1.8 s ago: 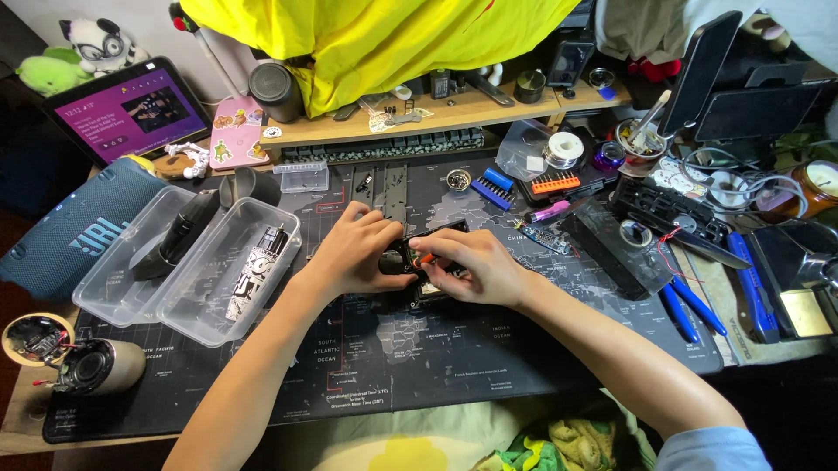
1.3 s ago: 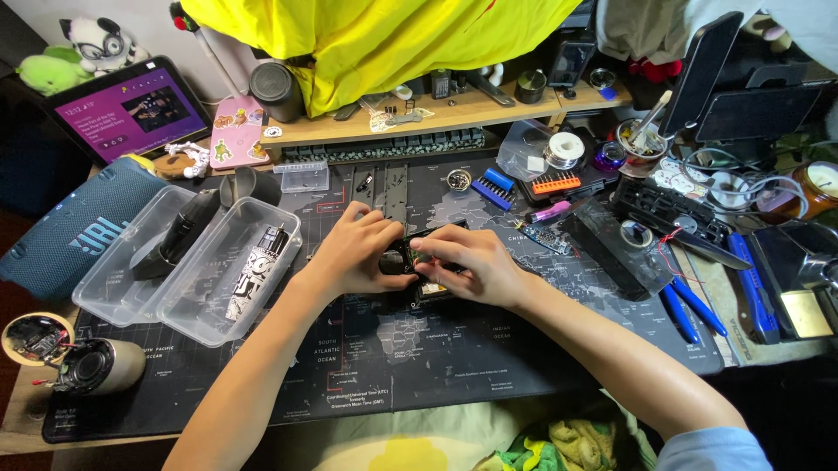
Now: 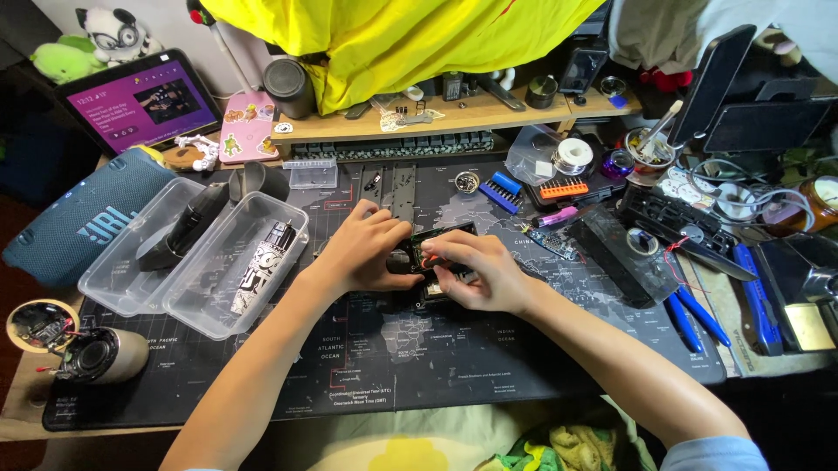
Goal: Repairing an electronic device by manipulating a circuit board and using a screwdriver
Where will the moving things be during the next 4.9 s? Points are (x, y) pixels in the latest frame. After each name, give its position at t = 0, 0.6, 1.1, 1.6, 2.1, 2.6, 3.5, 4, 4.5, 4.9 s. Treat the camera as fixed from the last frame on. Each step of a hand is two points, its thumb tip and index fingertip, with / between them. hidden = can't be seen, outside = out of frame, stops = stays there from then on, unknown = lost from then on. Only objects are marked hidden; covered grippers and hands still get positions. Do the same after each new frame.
left hand: (417, 276)/(400, 243) (421, 274)/(402, 241) (422, 272)/(415, 245) (421, 272)/(414, 250) (420, 273)/(413, 251) (420, 271)/(414, 249) stops
right hand: (432, 267)/(421, 247) (433, 264)/(424, 246) (435, 258)/(428, 229) (439, 256)/(427, 229) (437, 256)/(429, 230) (435, 265)/(427, 237) stops

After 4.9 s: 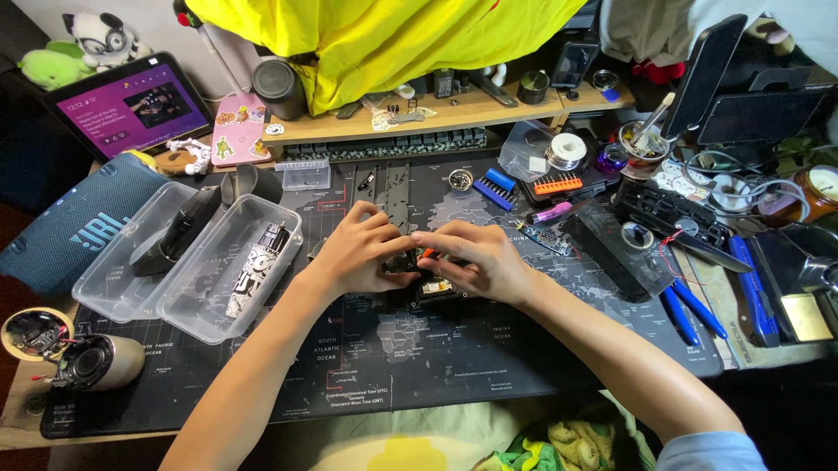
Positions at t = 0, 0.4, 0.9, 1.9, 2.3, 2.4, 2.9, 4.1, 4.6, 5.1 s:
orange and black screwdriver: (428, 254) (428, 255) (431, 251) (432, 250) hidden hidden hidden hidden (434, 243) (437, 237)
left hand: (415, 270)/(412, 246) (413, 272)/(408, 248) (414, 270)/(410, 247) (412, 269)/(409, 246) (412, 276)/(409, 251) (399, 260)/(415, 250) (403, 267)/(403, 243) (413, 271)/(416, 239) stops
right hand: (425, 258)/(413, 236) (425, 260)/(408, 236) (426, 258)/(413, 235) (426, 255)/(411, 231) (427, 265)/(416, 238) (432, 260)/(424, 233) (432, 262)/(428, 237) (433, 265)/(424, 230) (431, 253)/(418, 220) (432, 253)/(425, 211)

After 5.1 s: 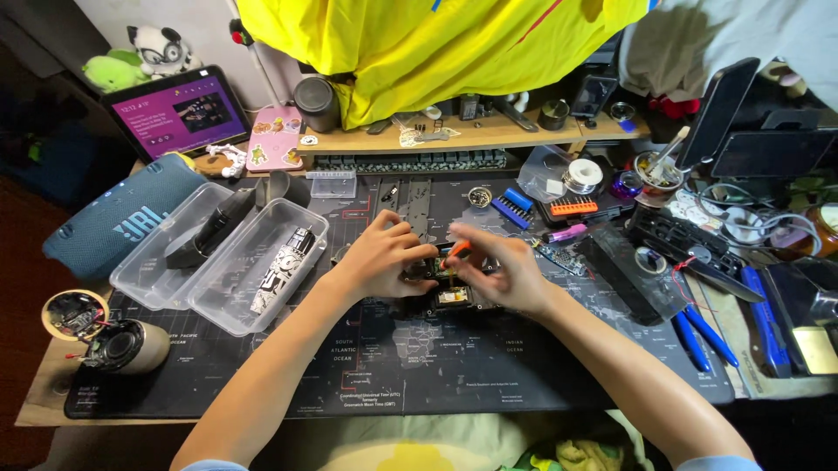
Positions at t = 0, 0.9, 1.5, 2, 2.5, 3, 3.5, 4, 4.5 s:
orange and black screwdriver: (458, 250) (454, 253) (456, 252) (470, 253) (457, 259) (479, 237) (488, 216) (503, 206) (556, 170)
left hand: (436, 279)/(429, 256) (432, 278)/(430, 253) (432, 274)/(430, 251) (438, 273)/(438, 253) (437, 272)/(431, 252) (434, 270)/(431, 251) (443, 265)/(433, 244) (450, 247)/(447, 230) (395, 153)/(404, 184)
right hand: (452, 265)/(450, 225) (452, 266)/(447, 233) (453, 264)/(448, 233) (461, 264)/(465, 239) (453, 269)/(447, 247) (468, 241)/(486, 207) (476, 216)/(501, 187) (489, 208)/(518, 178) (553, 166)/(602, 125)

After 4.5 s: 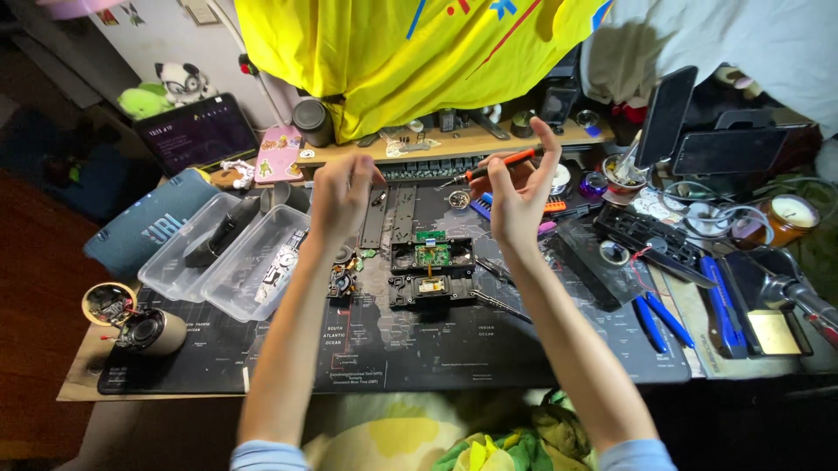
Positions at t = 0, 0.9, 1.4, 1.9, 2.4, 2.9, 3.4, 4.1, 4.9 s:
orange and black screwdriver: (500, 164) (507, 168) (500, 162) (476, 214) (466, 222) (465, 219) (460, 221) (459, 219) (455, 229)
left hand: (369, 155)/(380, 182) (375, 204)/(372, 204) (388, 179)/(388, 177) (418, 249)/(411, 252) (421, 250)/(419, 245) (418, 250)/(421, 243) (418, 248)/(409, 253) (419, 255)/(410, 266) (424, 259)/(411, 260)
right hand: (496, 160)/(534, 124) (505, 164)/(534, 138) (495, 164)/(527, 126) (465, 242)/(463, 239) (460, 248)/(456, 248) (456, 241)/(452, 243) (451, 261)/(448, 249) (450, 266)/(442, 240) (446, 253)/(445, 259)

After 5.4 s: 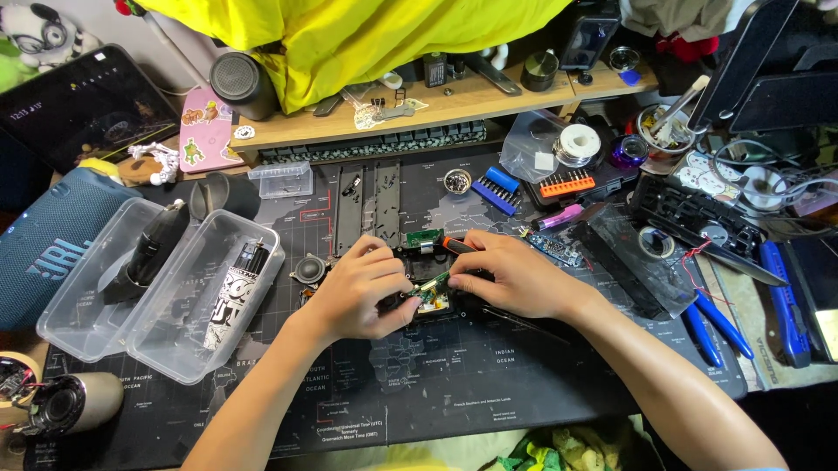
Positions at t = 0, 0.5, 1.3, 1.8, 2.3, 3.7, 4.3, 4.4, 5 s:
left hand: (418, 296)/(406, 296) (423, 284)/(422, 277) (435, 291)/(425, 300) (438, 294)/(429, 298) (421, 273)/(415, 281) (425, 280)/(424, 282) (416, 277)/(428, 293) (413, 279)/(428, 291) (408, 303)/(426, 299)
right hand: (449, 280)/(455, 285) (451, 284)/(460, 289) (446, 291)/(448, 288) (445, 284)/(451, 287) (455, 274)/(440, 262) (454, 283)/(441, 271) (448, 295)/(442, 279) stops

